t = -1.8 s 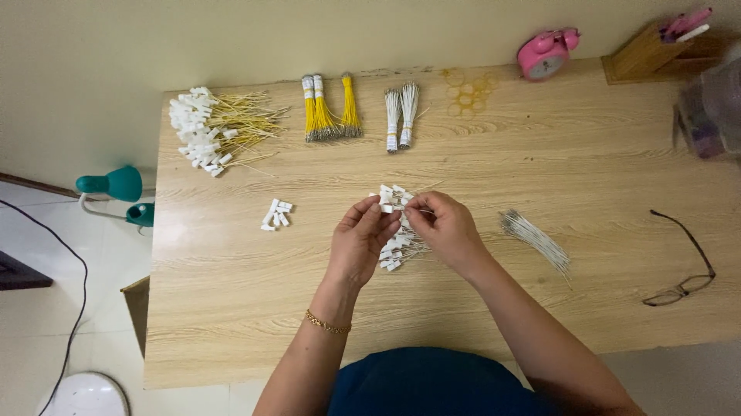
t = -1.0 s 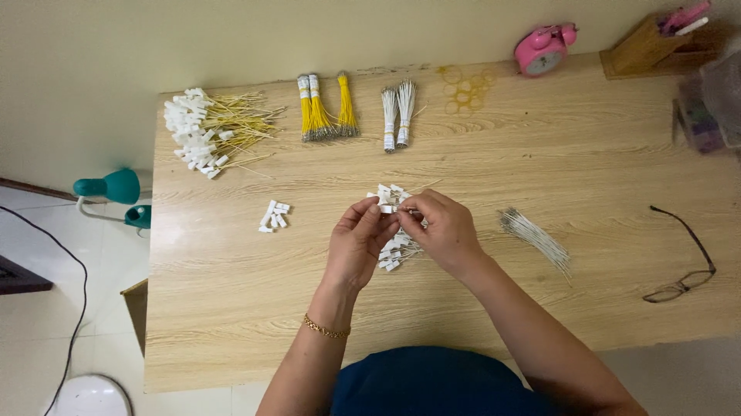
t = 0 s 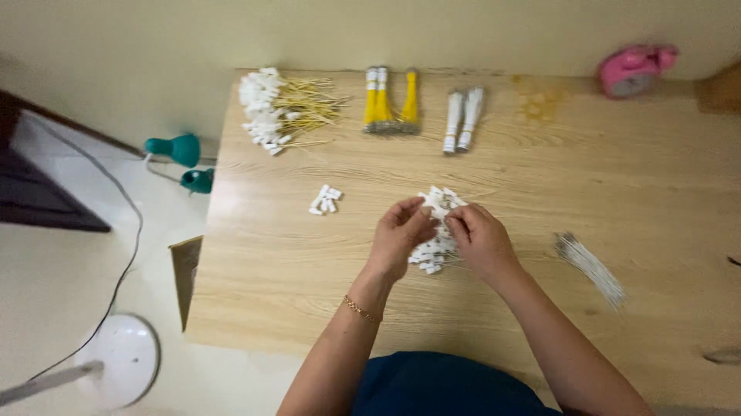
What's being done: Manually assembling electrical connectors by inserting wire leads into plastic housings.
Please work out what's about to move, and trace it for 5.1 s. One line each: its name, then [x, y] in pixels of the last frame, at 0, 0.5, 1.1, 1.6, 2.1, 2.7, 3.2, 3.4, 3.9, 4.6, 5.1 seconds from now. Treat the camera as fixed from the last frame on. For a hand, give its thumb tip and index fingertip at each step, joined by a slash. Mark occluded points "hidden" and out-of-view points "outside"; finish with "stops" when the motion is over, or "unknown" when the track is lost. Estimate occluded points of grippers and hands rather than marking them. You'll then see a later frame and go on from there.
white plastic connector housing: [315, 211] [311, 212] [400, 197] [444, 199] [446, 203] [446, 205] [446, 206] [447, 208] [446, 216] hidden hidden
white plastic connector housing: [324, 206] [324, 206] [324, 206] [324, 206] [324, 206] [324, 206] [324, 206] [324, 206] [324, 206] [320, 208] [347, 204]
white wire lead: hidden [469, 208] [459, 208] [470, 206] [464, 210] [460, 210] [458, 209] [457, 211] [458, 220] hidden hidden
left hand: [425, 210]/[424, 202] [321, 210]/[309, 210] [400, 201]/[398, 188] [436, 201]/[436, 189] [440, 205]/[438, 193] [437, 206]/[438, 197] [443, 208]/[442, 199] [443, 211]/[441, 203] [444, 219]/[443, 210] [320, 211]/[313, 209] [348, 207]/[339, 201]
right hand: [449, 222]/[452, 218] [456, 217]/[461, 208] [455, 218]/[454, 209] [470, 212]/[467, 205] [464, 216]/[466, 214] [464, 217]/[468, 214] [463, 212]/[470, 209] [460, 215]/[466, 212] [455, 224]/[462, 223] [559, 234]/[566, 232] [576, 252]/[587, 251]

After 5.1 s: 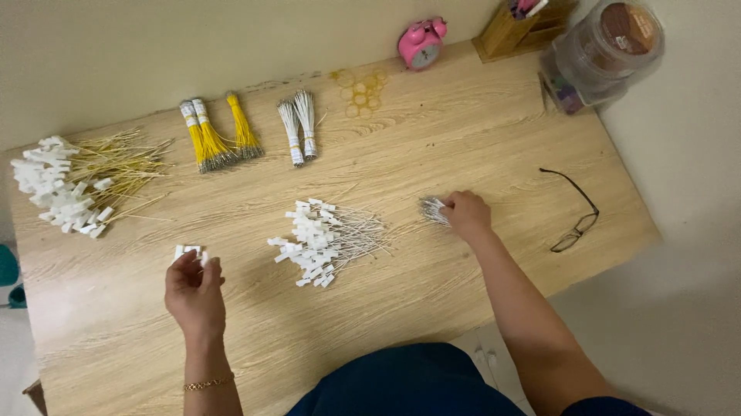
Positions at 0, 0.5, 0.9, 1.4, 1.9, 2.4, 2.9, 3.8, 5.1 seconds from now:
white plastic connector housing: [204, 259] [235, 247] [248, 246] [265, 240] [305, 234] [304, 239] [301, 230] [305, 235] hidden
small bunch of white wire leads: [443, 205] [453, 183] [456, 186] [463, 165] [360, 212] [353, 216] [347, 217] [339, 221] [347, 208]
left hand: [211, 259]/[199, 257] [241, 250]/[238, 241] [255, 248]/[254, 238] [261, 243]/[264, 232] [325, 227]/[330, 219] [323, 230]/[328, 227] [307, 230]/[312, 218] [303, 230]/[309, 228] [193, 261]/[185, 261]
right hand: [443, 210]/[451, 204] [461, 191]/[456, 179] [443, 188]/[447, 189] [455, 168]/[455, 172] [351, 223]/[355, 221] [340, 226]/[341, 221] [336, 229]/[338, 222] [327, 232]/[330, 227] [342, 218]/[347, 221]

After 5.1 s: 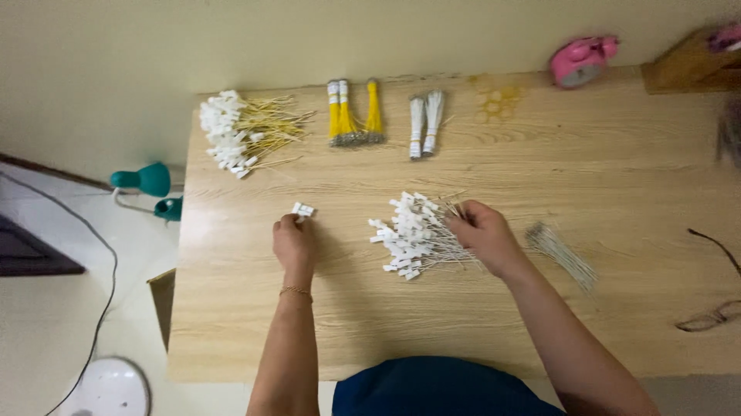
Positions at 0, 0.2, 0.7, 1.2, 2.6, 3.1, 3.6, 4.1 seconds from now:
white plastic connector housing: [298, 220] [305, 221] [411, 210] [423, 216] hidden hidden hidden hidden
white plastic connector housing: [292, 219] [292, 219] [292, 219] [292, 219] [287, 219] [309, 210] [417, 228] [417, 227]
small bunch of white wire leads: [456, 211] [461, 209] [462, 218] [455, 220] [442, 218] [449, 210] [440, 221] [441, 222]
left hand: [303, 219]/[296, 217] [307, 223]/[301, 216] [410, 211]/[411, 209] [412, 212]/[417, 213] [302, 218]/[280, 210] [323, 212]/[320, 208] [430, 227]/[432, 226] [428, 227]/[429, 230]
right hand: [449, 219]/[451, 223] [446, 219]/[442, 218] [445, 222]/[443, 220] [439, 226]/[444, 220] [439, 225]/[444, 231] [441, 217]/[441, 220] [438, 232]/[438, 236] [437, 234]/[439, 235]

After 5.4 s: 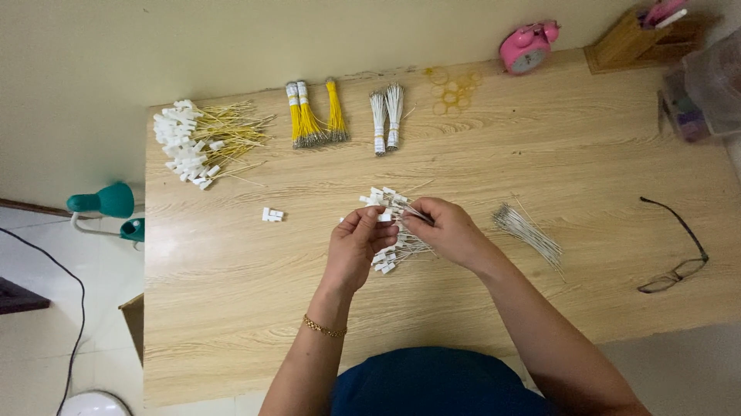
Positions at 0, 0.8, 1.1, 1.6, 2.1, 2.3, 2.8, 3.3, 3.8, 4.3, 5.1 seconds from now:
white plastic connector housing: [266, 214] [266, 214] [266, 214] [270, 216] [277, 219] [360, 217] [382, 217] [379, 211] [383, 208] [388, 211] [387, 213]
small bunch of white wire leads: [415, 213] [411, 214] [407, 212] [414, 194] [418, 208] [414, 208] [418, 199] [420, 207] [417, 207] [413, 211] [409, 211]
left hand: [372, 210]/[384, 211] [376, 212]/[384, 215] [327, 201]/[322, 197] [272, 209]/[270, 210] [288, 207]/[288, 199] [367, 213]/[369, 207] [392, 213]/[396, 213] [370, 207]/[371, 198] [374, 208]/[377, 198] [380, 211]/[382, 202] [380, 212]/[380, 204]
right hand: [404, 220]/[409, 223] [400, 221]/[404, 218] [399, 223]/[402, 223] [414, 205]/[413, 202] [405, 216]/[403, 215] [403, 216]/[402, 216] [409, 204]/[406, 214] [407, 217]/[407, 215] [404, 214]/[408, 207] [400, 218]/[405, 211] [401, 215]/[406, 216]

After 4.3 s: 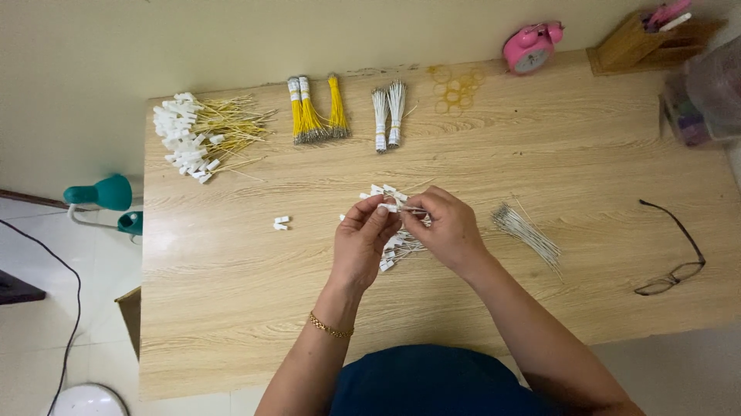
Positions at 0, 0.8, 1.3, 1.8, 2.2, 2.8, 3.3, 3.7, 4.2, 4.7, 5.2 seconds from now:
white plastic connector housing: [280, 226] [280, 226] [273, 227] [325, 221] [372, 210] [381, 215] [386, 217] [386, 215] hidden hidden hidden
white plastic connector housing: [281, 220] [281, 220] [281, 220] [281, 220] [281, 220] [281, 220] [281, 220] [281, 220] [281, 220] [292, 219] [379, 214]
small bunch of white wire leads: [415, 209] [410, 209] [417, 194] [419, 201] [424, 207] [411, 213] [408, 219] [408, 216] [407, 211] [411, 202] [408, 210]
left hand: [381, 209]/[383, 199] [380, 210]/[381, 201] [282, 225]/[273, 225] [326, 215]/[329, 214] [369, 200]/[374, 203] [370, 203]/[378, 210] [374, 205]/[379, 214] [374, 203]/[379, 214] [329, 205]/[314, 195] [295, 224]/[293, 217] [389, 214]/[391, 210]
right hand: [401, 216]/[406, 209] [402, 213]/[406, 214] [414, 206]/[409, 192] [408, 207]/[404, 204] [408, 214]/[407, 212] [399, 220]/[403, 213] [395, 222]/[398, 215] [396, 221]/[401, 215] [401, 219]/[405, 221] [407, 207]/[405, 205] [404, 217]/[402, 216]

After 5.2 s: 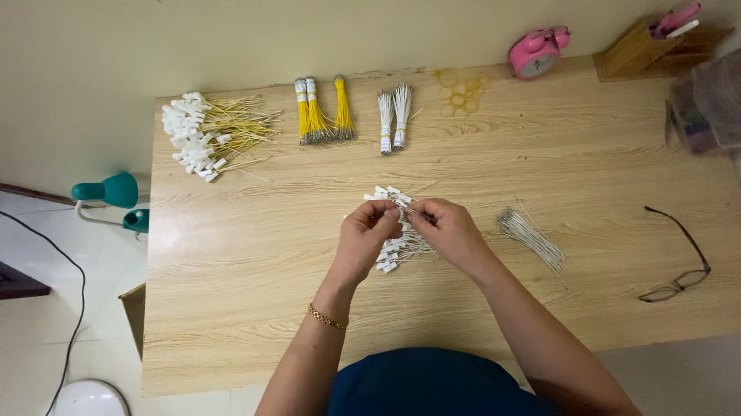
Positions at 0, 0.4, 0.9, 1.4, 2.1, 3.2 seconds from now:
small bunch of white wire leads: [413, 210] [416, 207] [422, 207] [419, 208] [412, 210] [520, 203]
left hand: [394, 214]/[397, 210] [391, 211]/[396, 214] [384, 206]/[391, 202] [377, 204]/[384, 204] [382, 204]/[386, 206] [376, 231]/[369, 224]
right hand: [409, 217]/[408, 216] [408, 214]/[405, 211] [410, 213]/[411, 209] [412, 213]/[410, 208] [405, 215]/[404, 207] [517, 205]/[518, 200]

